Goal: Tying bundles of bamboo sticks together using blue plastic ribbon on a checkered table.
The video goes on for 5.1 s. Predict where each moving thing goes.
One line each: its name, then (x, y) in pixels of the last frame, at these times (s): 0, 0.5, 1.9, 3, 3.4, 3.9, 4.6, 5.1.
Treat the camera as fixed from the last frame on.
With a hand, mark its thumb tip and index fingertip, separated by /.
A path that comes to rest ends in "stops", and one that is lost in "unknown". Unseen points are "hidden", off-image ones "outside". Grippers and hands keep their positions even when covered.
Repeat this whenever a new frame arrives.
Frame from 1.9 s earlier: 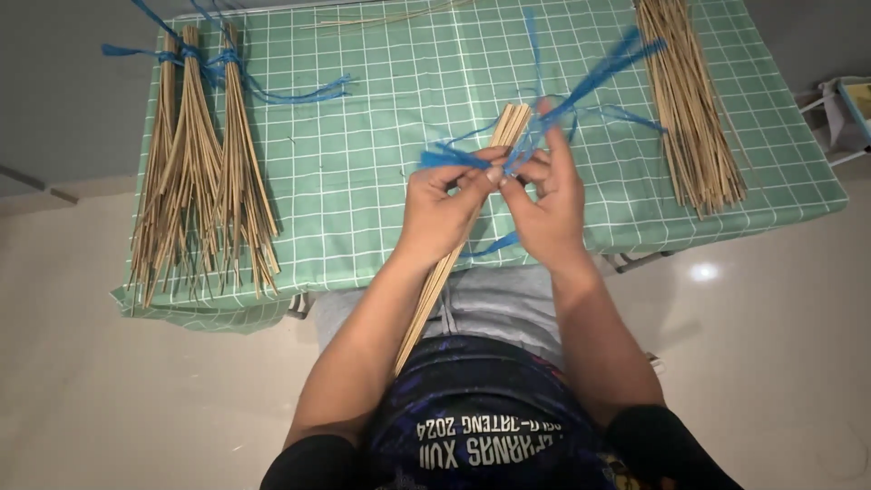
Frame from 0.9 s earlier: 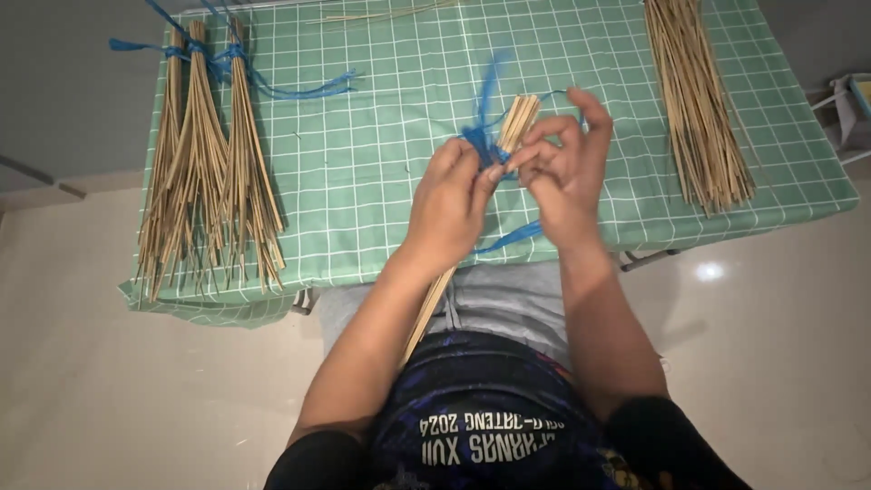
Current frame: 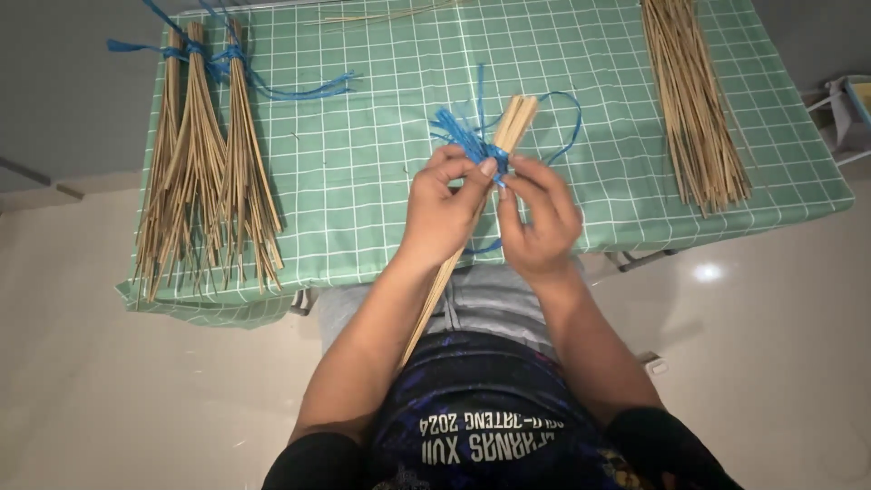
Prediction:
bundle of bamboo sticks: (461, 234) (466, 233) (434, 223) (298, 186) (262, 143) (275, 141) (269, 152) (269, 152)
blue plastic ribbon: (493, 158) (501, 159) (461, 140) (278, 43) (236, 43) (262, 41) (268, 35) (268, 35)
left hand: (490, 164)/(488, 189) (486, 158)/(487, 181) (425, 129)/(434, 143) (309, 243)/(296, 208) (280, 177)/(245, 132) (286, 172)/(275, 151) (398, 216)/(379, 159) (438, 246)/(431, 214)
right hand: (504, 179)/(505, 176) (506, 192)/(534, 222) (515, 249)/(533, 237) (498, 289)/(490, 243) (544, 298)/(555, 292) (549, 294)/(540, 266) (506, 268)/(512, 262) (624, 190)/(625, 205)

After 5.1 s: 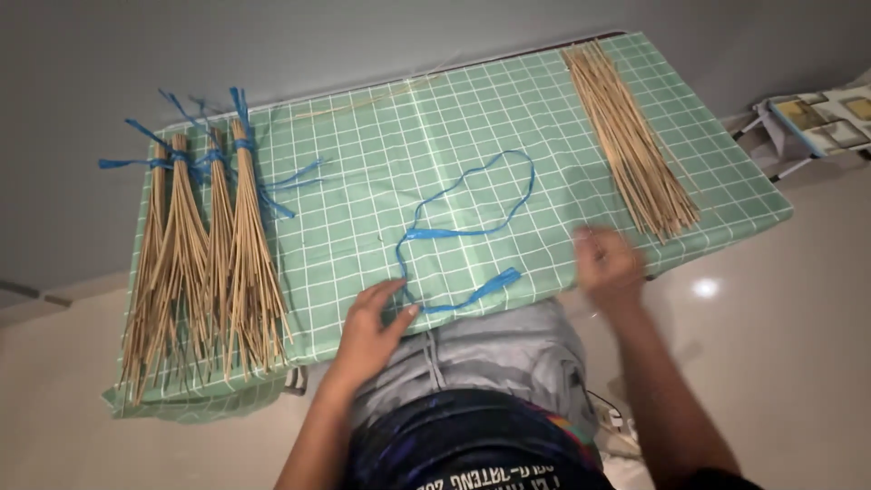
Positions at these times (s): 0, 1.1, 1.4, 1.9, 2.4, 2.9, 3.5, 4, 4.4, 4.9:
bundle of bamboo sticks: (627, 139) (625, 139) (622, 138) (625, 145) (630, 141) (647, 146) (648, 118) (654, 75) (587, 117) (563, 132)
left hand: (416, 311)/(406, 281) (402, 305)/(394, 282) (402, 304)/(393, 282) (400, 304)/(393, 281) (402, 306)/(394, 281) (402, 306)/(395, 284) (401, 307)/(395, 285) (400, 313)/(393, 287) (408, 306)/(399, 274) (592, 188)/(576, 142)
right hand: (579, 235)/(583, 248) (634, 177)/(647, 180) (625, 167)/(648, 163) (637, 172)/(641, 174) (638, 166)/(645, 168) (650, 173)/(649, 180) (635, 152)/(639, 157) (605, 95)/(609, 79) (531, 172)/(533, 173) (503, 210)/(509, 208)

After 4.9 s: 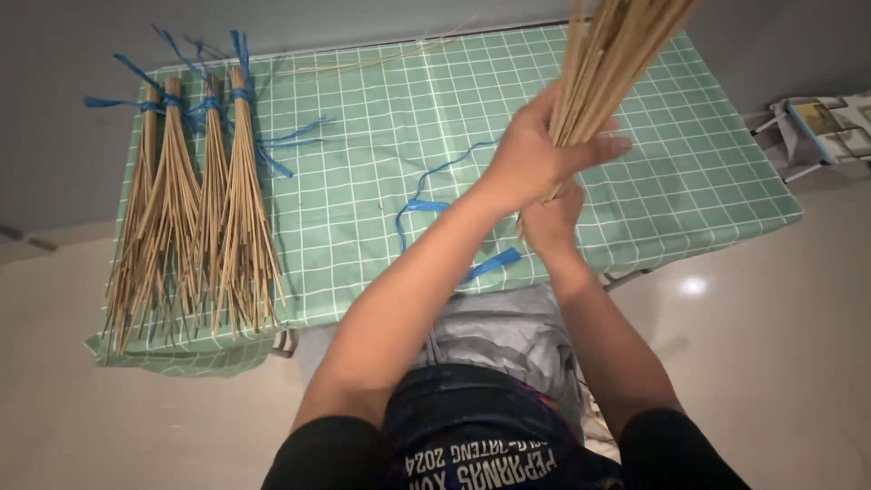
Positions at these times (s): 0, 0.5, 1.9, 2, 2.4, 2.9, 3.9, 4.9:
bundle of bamboo sticks: (588, 95) (583, 116) (570, 91) (563, 96) (563, 98) (548, 89) (407, 111) (383, 112)
left hand: (617, 153)/(604, 104) (599, 166)/(591, 140) (582, 164)/(576, 157) (576, 154)/(577, 143) (581, 157)/(576, 153) (566, 145)/(551, 174) (452, 121)/(468, 174) (415, 255)/(303, 178)
right hand: (517, 177)/(523, 176) (515, 187)/(523, 179) (494, 193)/(510, 166) (493, 194)/(509, 167) (491, 198)/(508, 164) (488, 205)/(505, 165) (449, 278)/(469, 206) (493, 248)/(485, 232)

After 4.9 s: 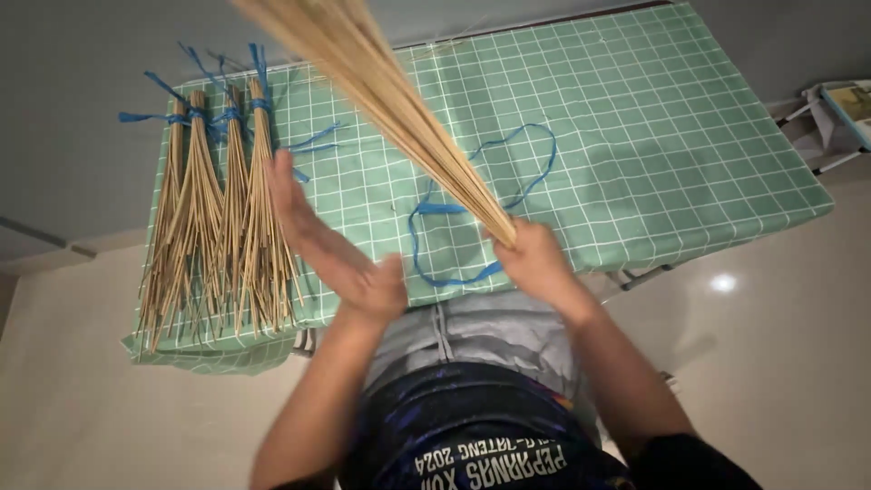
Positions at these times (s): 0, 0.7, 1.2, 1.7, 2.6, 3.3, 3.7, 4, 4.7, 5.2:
bundle of bamboo sticks: (395, 109) (306, 219) (299, 243) (309, 236) (295, 223) (337, 169) (340, 168) (258, 229) (267, 240) (301, 248)
blue plastic ribbon: (441, 208) (441, 208) (441, 208) (436, 207) (434, 170) (418, 160) (435, 164) (460, 186) (432, 200) (479, 211)
left hand: (421, 250)/(311, 175) (430, 181)/(412, 199) (367, 184)/(360, 218) (387, 204)/(374, 214) (435, 193)/(432, 182) (405, 120)/(403, 127) (406, 134)/(392, 133) (438, 221)/(430, 185) (424, 211)/(396, 205) (460, 216)/(428, 206)
right hand: (504, 243)/(496, 227) (505, 179)/(496, 95) (482, 284)/(486, 280) (484, 272)/(479, 265) (715, 90)/(714, 79) (481, 225)/(462, 196) (520, 225)/(509, 206) (530, 148)/(513, 136) (507, 235)/(499, 234) (483, 233)/(467, 232)

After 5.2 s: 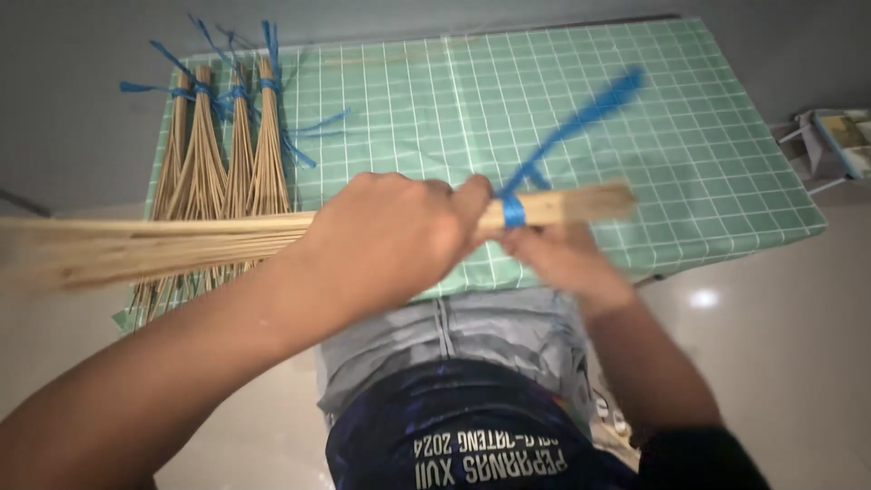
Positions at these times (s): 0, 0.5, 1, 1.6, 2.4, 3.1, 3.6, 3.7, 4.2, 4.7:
bundle of bamboo sticks: (313, 234) (301, 218) (311, 236) (288, 230) (287, 258) (352, 239) (259, 243) (261, 250) (336, 239) (257, 249)
blue plastic ribbon: (513, 208) (502, 248) (529, 279) (510, 250) (505, 238) (497, 199) (478, 218) (494, 236) (532, 252) (463, 226)
left hand: (479, 212)/(446, 199) (449, 244)/(456, 242) (467, 252)/(481, 232) (459, 237)/(450, 240) (483, 251)/(496, 181) (489, 223)/(470, 154) (433, 223)/(429, 228) (441, 225)/(433, 240) (485, 230)/(445, 230) (419, 225)/(416, 233)
right hand: (496, 231)/(479, 229) (527, 212)/(528, 205) (492, 231)/(491, 225) (521, 284)/(519, 234) (544, 283)/(540, 248) (533, 237)/(522, 234) (543, 246)/(554, 235) (552, 245)/(556, 222) (630, 276)/(529, 241) (524, 277)/(512, 268)

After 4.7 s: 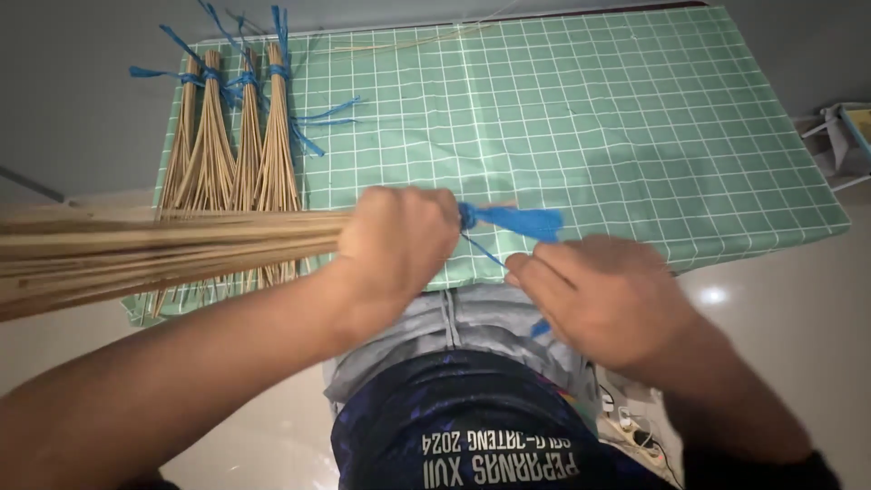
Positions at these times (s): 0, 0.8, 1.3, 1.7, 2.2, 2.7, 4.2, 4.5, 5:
bundle of bamboo sticks: (259, 238) (362, 244) (300, 269) (365, 258) (270, 277) (291, 266) (391, 290) (337, 237) (389, 236)
blue plastic ribbon: (467, 216) (531, 277) (473, 216) (519, 279) (453, 244) (500, 324) (488, 258) (503, 183) (532, 204)
left hand: (423, 215)/(420, 223) (494, 252)/(467, 238) (464, 236)/(425, 228) (500, 285)/(472, 256) (417, 256)/(410, 253) (457, 309)/(453, 301) (481, 281)/(454, 265) (491, 209)/(464, 188) (511, 239)/(490, 236)
right hand: (529, 269)/(517, 260) (556, 280)/(549, 270) (540, 268)/(529, 263) (511, 251)/(512, 268) (512, 284)/(501, 278) (485, 245)/(483, 243) (512, 268)/(504, 273) (529, 220)/(516, 205) (557, 250)/(538, 233)

